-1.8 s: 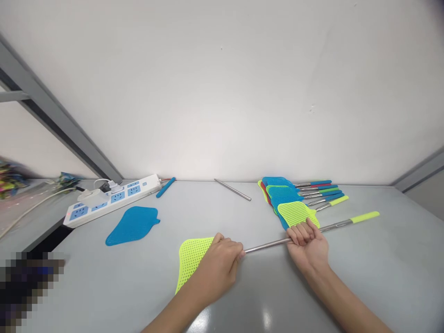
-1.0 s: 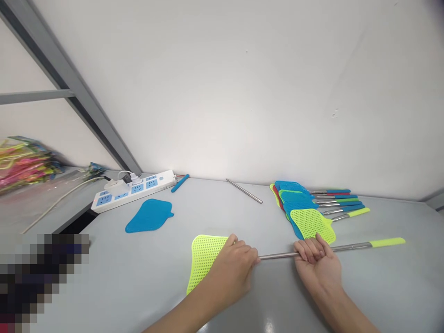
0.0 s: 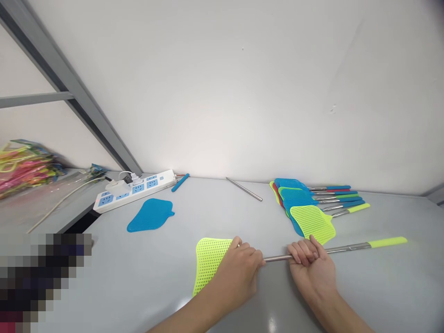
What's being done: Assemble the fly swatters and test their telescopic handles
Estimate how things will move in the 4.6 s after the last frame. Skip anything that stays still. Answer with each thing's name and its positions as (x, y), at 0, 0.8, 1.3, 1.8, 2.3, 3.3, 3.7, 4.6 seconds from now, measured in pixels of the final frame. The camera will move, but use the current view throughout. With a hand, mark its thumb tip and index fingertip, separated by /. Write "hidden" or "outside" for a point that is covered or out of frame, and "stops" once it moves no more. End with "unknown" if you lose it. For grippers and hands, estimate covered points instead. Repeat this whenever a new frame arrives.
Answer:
lime green fly swatter with metal handle: (285, 257) (282, 245) (294, 235) (299, 232) (299, 232) (304, 238) (302, 240) (300, 241)
left hand: (257, 261)/(257, 274) (260, 251)/(255, 258) (255, 244)/(258, 229) (243, 229)/(240, 215) (236, 221)/(228, 210) (250, 234)/(249, 225) stops
right hand: (309, 237)/(318, 258) (305, 226)/(315, 242) (320, 220)/(327, 233) (326, 220)/(329, 231) (325, 220)/(330, 230) (330, 222)/(334, 240) (327, 224)/(332, 242) (321, 225)/(326, 244)

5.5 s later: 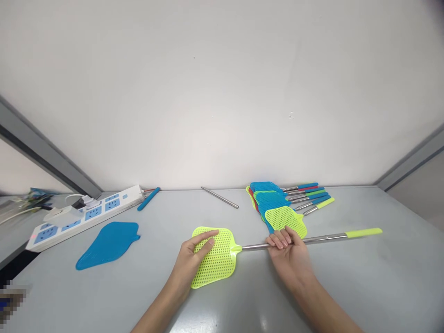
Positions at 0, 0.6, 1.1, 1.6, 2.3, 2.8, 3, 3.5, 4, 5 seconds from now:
lime green fly swatter with metal handle: (267, 246) (265, 247) (266, 247) (264, 245) (257, 246) (251, 242) (249, 241) (251, 243) (255, 245) (256, 253)
left hand: (216, 238)/(218, 231) (214, 237)/(216, 230) (213, 236)/(214, 230) (210, 238)/(204, 223) (232, 264)/(236, 248) (219, 250)/(223, 252) (222, 252)/(218, 259) (222, 255)/(221, 264) (225, 258)/(222, 271) (224, 262)/(218, 281)
right hand: (286, 227)/(291, 244) (286, 230)/(288, 245) (283, 231)/(287, 245) (283, 230)/(285, 244) (276, 229)/(264, 227) (280, 224)/(266, 223) (293, 217)/(286, 216) (294, 216)/(295, 223) (304, 215)/(303, 225) (305, 220)/(305, 241)

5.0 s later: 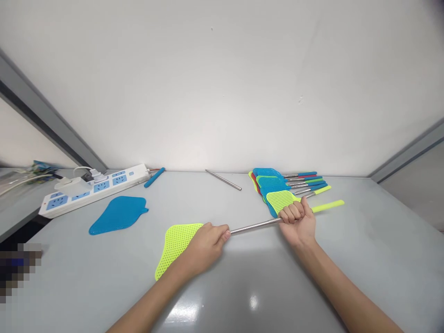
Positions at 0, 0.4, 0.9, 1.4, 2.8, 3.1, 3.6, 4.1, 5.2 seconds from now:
lime green fly swatter with metal handle: (258, 226) (254, 226) (255, 229) (256, 231) (251, 237) (252, 237) (252, 233) (256, 229) (257, 233)
left hand: (229, 231)/(222, 247) (227, 232)/(217, 245) (229, 232)/(216, 244) (229, 235)/(218, 247) (231, 239)/(224, 256) (232, 239)/(224, 254) (235, 237)/(227, 255) (238, 237)/(230, 255) (242, 246)/(239, 264)

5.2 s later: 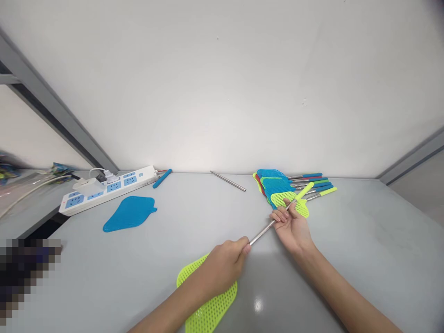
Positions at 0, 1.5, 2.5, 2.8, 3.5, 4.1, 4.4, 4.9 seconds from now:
lime green fly swatter with metal handle: (261, 233) (221, 238) (226, 236) (225, 236) (246, 227) (247, 231) stops
left hand: (247, 245)/(243, 262) (248, 236)/(242, 244) (245, 234)/(236, 243) (242, 233)/(235, 244) (239, 229)/(234, 237) (242, 233)/(238, 239) stops
right hand: (292, 201)/(288, 201) (272, 216)/(281, 235) (289, 204)/(297, 224) (291, 204)/(298, 222) (289, 205)/(295, 214) (273, 212)/(279, 217) stops

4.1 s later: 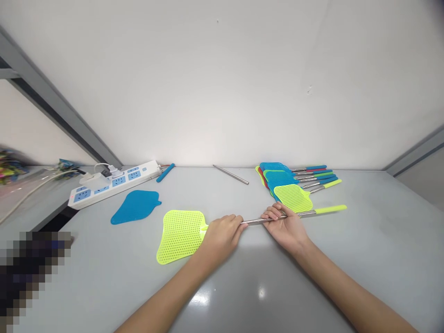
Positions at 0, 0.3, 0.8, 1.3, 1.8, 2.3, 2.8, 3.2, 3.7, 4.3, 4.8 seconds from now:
lime green fly swatter with metal handle: (250, 222) (252, 222) (253, 223) (256, 232) (255, 238) (257, 241) (259, 248) (258, 242) (256, 227) (265, 215) (265, 217)
left hand: (245, 224)/(242, 230) (246, 224)/(242, 231) (245, 225)/(241, 232) (248, 233)/(244, 244) (247, 236)/(241, 252) (249, 240)/(246, 253) (250, 247)/(251, 257) (250, 243)/(251, 252) (262, 245)/(272, 233) (228, 209)/(241, 221) (219, 211)/(229, 221)
right hand: (276, 203)/(282, 209) (277, 204)/(282, 209) (277, 203)/(283, 211) (286, 208)/(289, 225) (283, 213)/(287, 231) (282, 217)/(288, 236) (279, 223)/(284, 243) (278, 219)/(284, 237) (286, 209)/(290, 224) (295, 204)/(299, 218) (295, 203)/(298, 218)

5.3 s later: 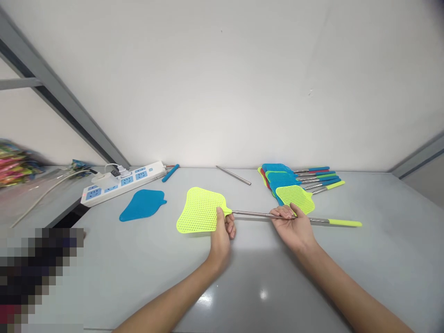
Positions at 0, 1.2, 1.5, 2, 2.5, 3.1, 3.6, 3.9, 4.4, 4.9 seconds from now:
lime green fly swatter with metal handle: (264, 216) (266, 215) (266, 215) (266, 215) (267, 213) (287, 206) (287, 211) (291, 211) (290, 213) (285, 213)
left hand: (221, 209)/(235, 221) (223, 206)/(234, 219) (224, 206)/(234, 219) (225, 206)/(235, 219) (229, 205)/(236, 217) (222, 198)/(227, 196) (234, 209)/(240, 210) (241, 217)/(249, 216) (240, 221)/(244, 223) (238, 216)/(242, 217)
right hand: (290, 203)/(296, 217) (287, 206)/(295, 216) (286, 208)/(294, 218) (286, 208)/(295, 217) (287, 208)/(296, 217) (308, 198)/(316, 207) (305, 194)/(313, 201) (309, 193)/(317, 201) (309, 191)/(315, 204) (304, 195)/(312, 207)

